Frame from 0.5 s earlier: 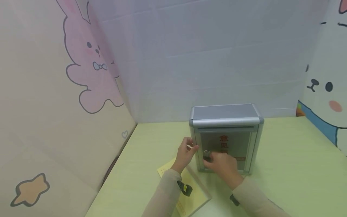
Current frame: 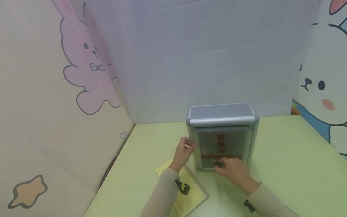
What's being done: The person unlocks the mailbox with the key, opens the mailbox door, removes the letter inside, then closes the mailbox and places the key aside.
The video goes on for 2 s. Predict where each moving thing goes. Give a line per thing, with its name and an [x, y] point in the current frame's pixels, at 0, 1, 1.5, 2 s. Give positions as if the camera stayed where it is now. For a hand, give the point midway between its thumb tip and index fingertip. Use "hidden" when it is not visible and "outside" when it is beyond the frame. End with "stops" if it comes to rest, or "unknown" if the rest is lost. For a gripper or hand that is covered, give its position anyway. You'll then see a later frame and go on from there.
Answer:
key with black head: [218, 163] [219, 176] [222, 179] [219, 185]
right hand: [217, 167] [222, 182] [225, 183] [222, 188]

